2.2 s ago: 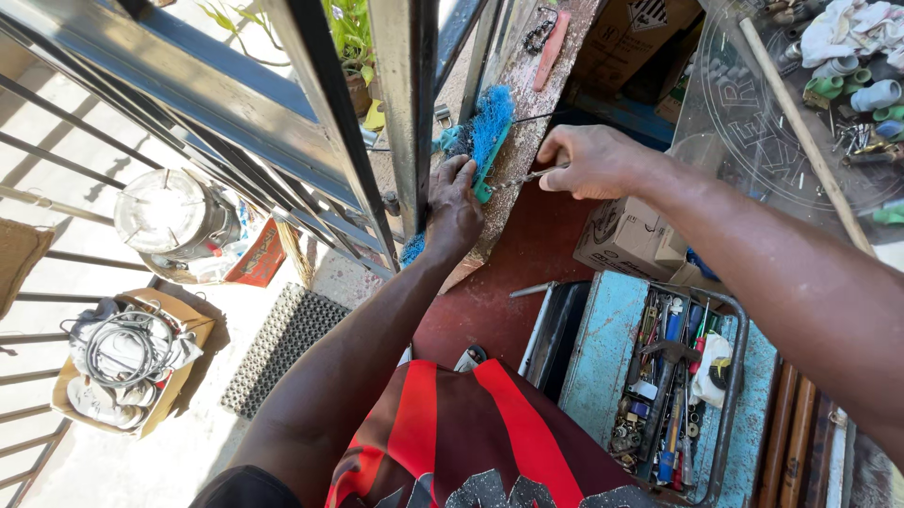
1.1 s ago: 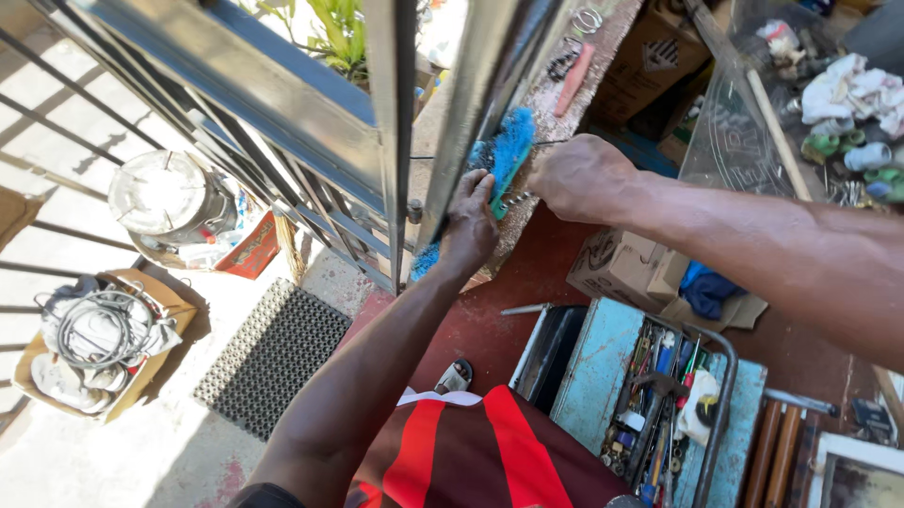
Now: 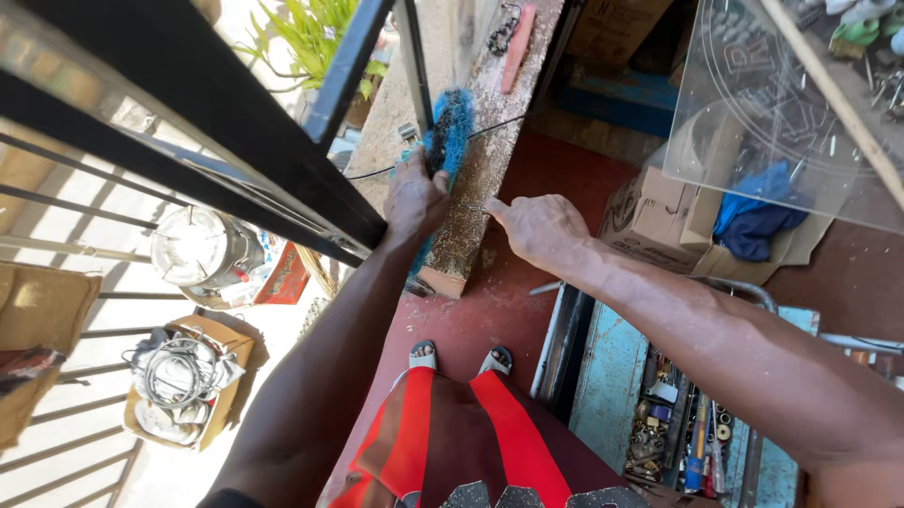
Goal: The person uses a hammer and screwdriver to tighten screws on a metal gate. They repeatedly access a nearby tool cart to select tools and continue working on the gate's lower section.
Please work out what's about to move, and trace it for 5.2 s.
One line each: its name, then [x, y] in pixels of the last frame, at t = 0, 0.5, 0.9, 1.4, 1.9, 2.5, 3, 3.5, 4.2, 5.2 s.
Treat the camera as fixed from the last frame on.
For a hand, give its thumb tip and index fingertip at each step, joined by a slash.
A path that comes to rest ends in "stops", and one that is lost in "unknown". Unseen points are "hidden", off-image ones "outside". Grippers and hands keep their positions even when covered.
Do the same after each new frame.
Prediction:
blue-bristled broom head: [438, 176] [436, 190] [447, 188] [415, 175] [432, 170] [425, 166] [411, 162] [416, 162] [419, 161] [418, 155]
metal drill bit: [477, 210] [474, 224] [474, 235] [461, 205] [462, 195] [455, 202] [442, 195] [442, 204] [473, 200] [453, 198]
left hand: [443, 174]/[416, 146] [430, 171]/[422, 166] [440, 176]/[433, 176] [408, 151]/[402, 157] [426, 149]/[405, 161] [420, 145]/[405, 159] [403, 139]/[391, 149] [408, 141]/[397, 152] [410, 140]/[401, 153] [409, 132]/[400, 142]
right hand: [508, 224]/[489, 205] [490, 239]/[500, 236] [481, 232]/[475, 248] [481, 216]/[483, 214] [477, 204]/[488, 208] [470, 216]/[482, 222] [456, 211]/[458, 200] [452, 214]/[457, 211] [498, 217]/[501, 212] [467, 205]/[467, 218]

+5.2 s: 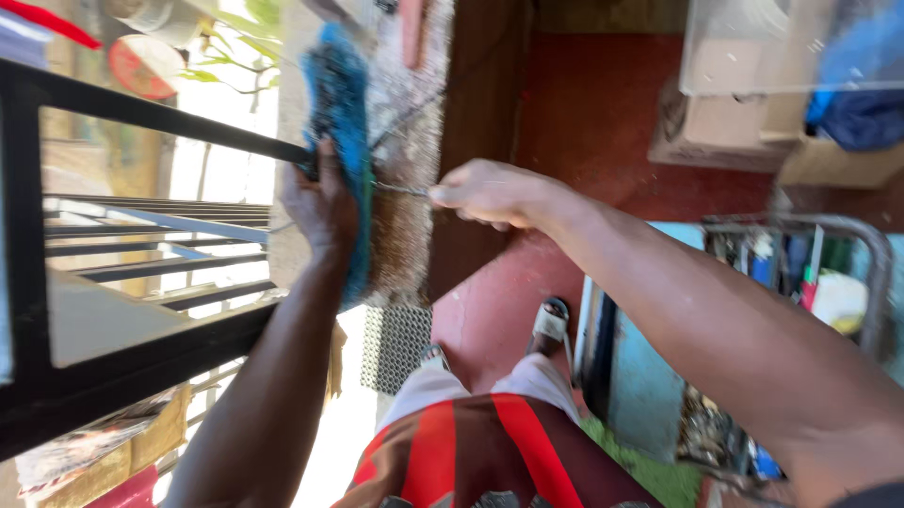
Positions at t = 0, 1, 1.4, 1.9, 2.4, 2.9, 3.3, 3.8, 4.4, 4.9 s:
blue-bristled broom head: [350, 158] [346, 160] [356, 165] [354, 158] [345, 159] [346, 155] [348, 154] [433, 218] [439, 223] [424, 220]
metal drill bit: [412, 190] [412, 198] [421, 201] [421, 198] [421, 197] [459, 208] [509, 200] [505, 194] [516, 214] [512, 194]
left hand: [325, 139]/[327, 149] [321, 142]/[321, 162] [332, 143]/[331, 164] [329, 139]/[329, 158] [318, 139]/[321, 162] [323, 132]/[315, 153] [322, 149]/[317, 154] [409, 187]/[440, 183] [418, 198]/[445, 194] [397, 186]/[421, 186]
right hand: [429, 196]/[439, 206] [451, 211]/[444, 198] [444, 205]/[450, 197] [446, 194]/[443, 211] [451, 193]/[451, 210] [476, 219]/[480, 215] [539, 233]/[536, 231] [505, 265]/[501, 234] [503, 262]/[509, 240] [531, 254]/[514, 241]

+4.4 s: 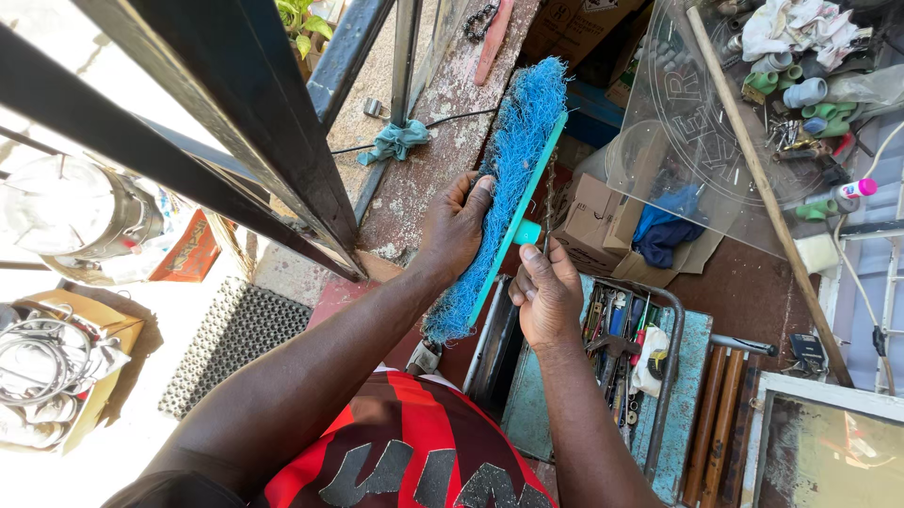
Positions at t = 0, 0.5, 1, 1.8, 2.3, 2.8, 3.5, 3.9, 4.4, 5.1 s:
blue-bristled broom head: [506, 202] [470, 203] [427, 193] [407, 198] stops
metal drill bit: [548, 219] [537, 210] [551, 259] [583, 398] [577, 381] [587, 390] hidden hidden hidden hidden
left hand: [488, 182]/[501, 189] [459, 173]/[468, 183] [407, 161]/[401, 141] [598, 345]/[603, 341] [599, 350]/[598, 343] [595, 348]/[592, 340] [573, 331]/[573, 324] [559, 324]/[563, 319] [546, 316]/[553, 314] [530, 302]/[534, 296]
right hand: [531, 249]/[530, 239] [540, 254]/[521, 247] [552, 294]/[535, 290] [580, 406]/[585, 402] [575, 384]/[580, 383] [585, 392]/[594, 393] [584, 333]/[590, 332] [577, 341]/[584, 345] [572, 341]/[580, 344] [614, 313]/[607, 315]

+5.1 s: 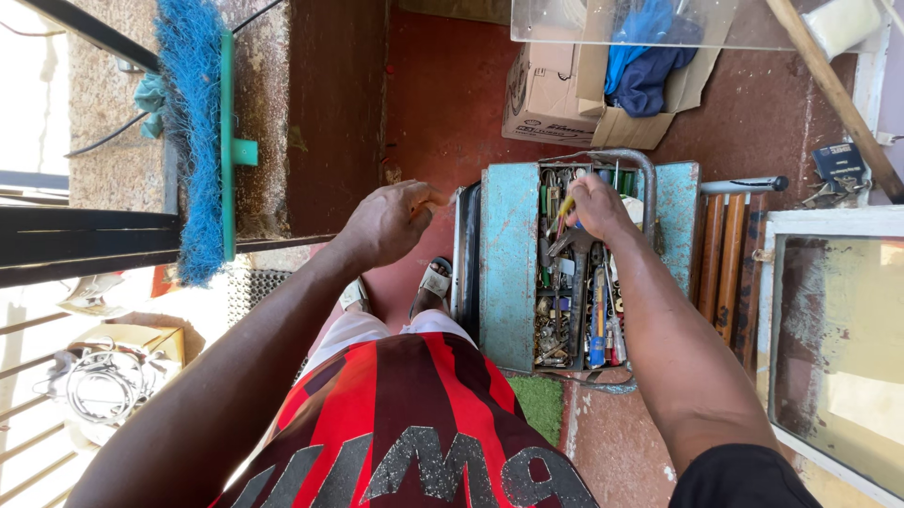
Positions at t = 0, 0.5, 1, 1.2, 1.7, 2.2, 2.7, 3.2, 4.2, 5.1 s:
blue-bristled broom head: [206, 144] [206, 144] [194, 128] [192, 136] [194, 139] [201, 143] [196, 138] stops
small yellow screwdriver: [566, 207] [406, 143] [264, 136] [252, 141] [208, 158] [257, 136] [266, 134] [274, 131] hidden hidden
left hand: [428, 209]/[436, 200] [316, 190]/[313, 168] [250, 170]/[197, 133] [248, 174]/[201, 140] [250, 170]/[208, 146] [252, 169]/[221, 147] [247, 165]/[216, 145] [251, 168]/[223, 143] stops
right hand: [574, 183]/[570, 187] [417, 128]/[429, 123] [268, 137]/[264, 129] [254, 139]/[251, 130] [229, 156]/[222, 151] [248, 131]/[272, 122] [245, 138]/[250, 127] [270, 127]/[307, 124] [285, 126]/[297, 115] [263, 136]/[292, 138]

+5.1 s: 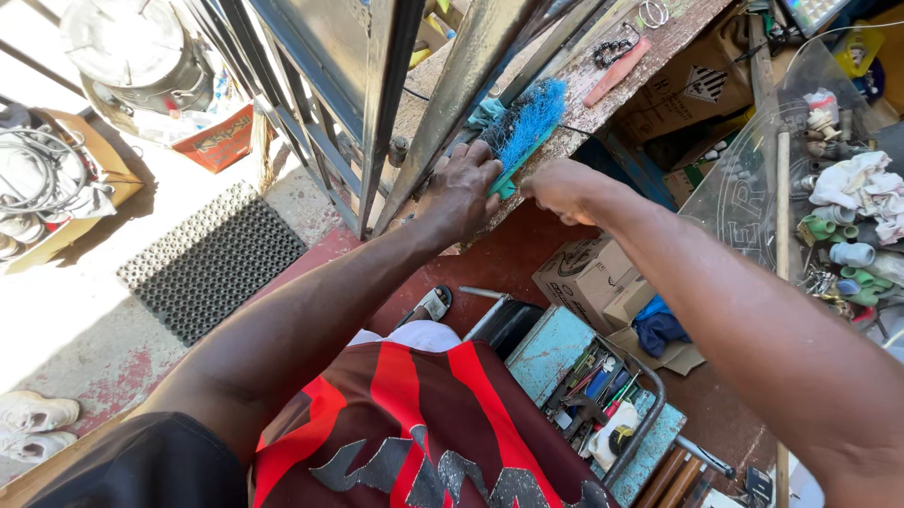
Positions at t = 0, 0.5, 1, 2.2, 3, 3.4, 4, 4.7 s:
blue-bristled broom head: [501, 159] [501, 159] [501, 165] [503, 160] [507, 166] [505, 165] [469, 180] [469, 180]
small yellow screwdriver: hidden hidden hidden hidden [544, 221] [545, 258] [545, 299] [529, 449]
left hand: [498, 202]/[500, 171] [499, 201]/[499, 178] [497, 200]/[497, 176] [495, 202]/[495, 176] [493, 204]/[493, 175] [486, 204]/[488, 171] [542, 244]/[573, 204] [566, 418]/[565, 413]
right hand: [525, 192]/[533, 207] [530, 191]/[534, 194] [530, 200]/[531, 194] [522, 201]/[525, 201] [518, 211]/[523, 204] [505, 191]/[502, 197] [533, 301]/[519, 296] [521, 440]/[517, 436]

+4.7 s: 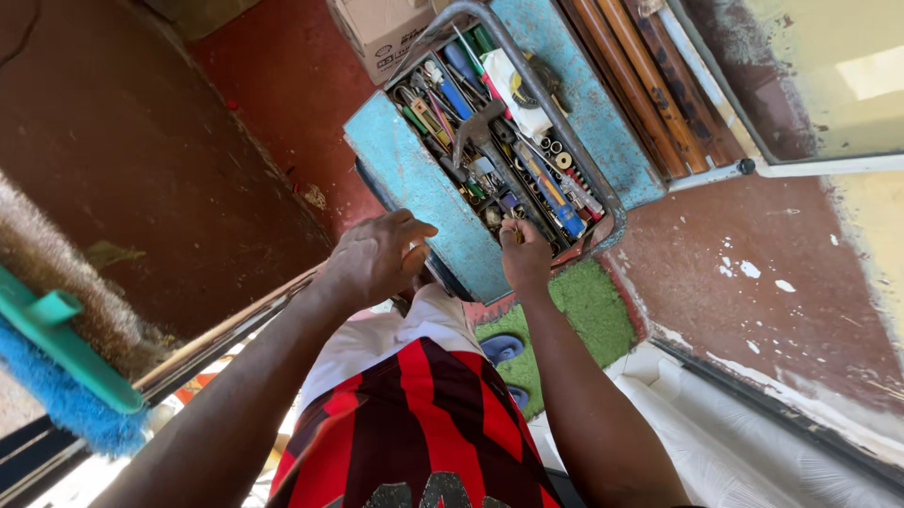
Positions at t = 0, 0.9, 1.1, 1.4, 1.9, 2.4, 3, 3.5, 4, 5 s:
small yellow screwdriver: [514, 229] hidden hidden hidden [233, 197] outside outside outside outside hidden
claw hammer: [494, 158] [508, 171] [513, 173] [516, 166] [251, 149] outside [10, 286] [77, 318] [239, 270] [389, 248]
left hand: [424, 249]/[431, 234] [461, 234]/[463, 224] [464, 227]/[466, 217] [464, 221]/[468, 211] [208, 213]/[209, 192] [49, 265]/[48, 244] [30, 238]/[26, 216] [81, 271]/[85, 252] [239, 232]/[235, 210] [382, 212]/[370, 174]
right hand: [506, 228]/[507, 224] [518, 208]/[530, 189] [517, 208]/[532, 191] [523, 194]/[535, 181] [306, 178]/[312, 158] [73, 176]/[81, 152] [102, 160]/[101, 119] [50, 141]/[22, 115] [430, 222]/[431, 215] [480, 246]/[488, 256]

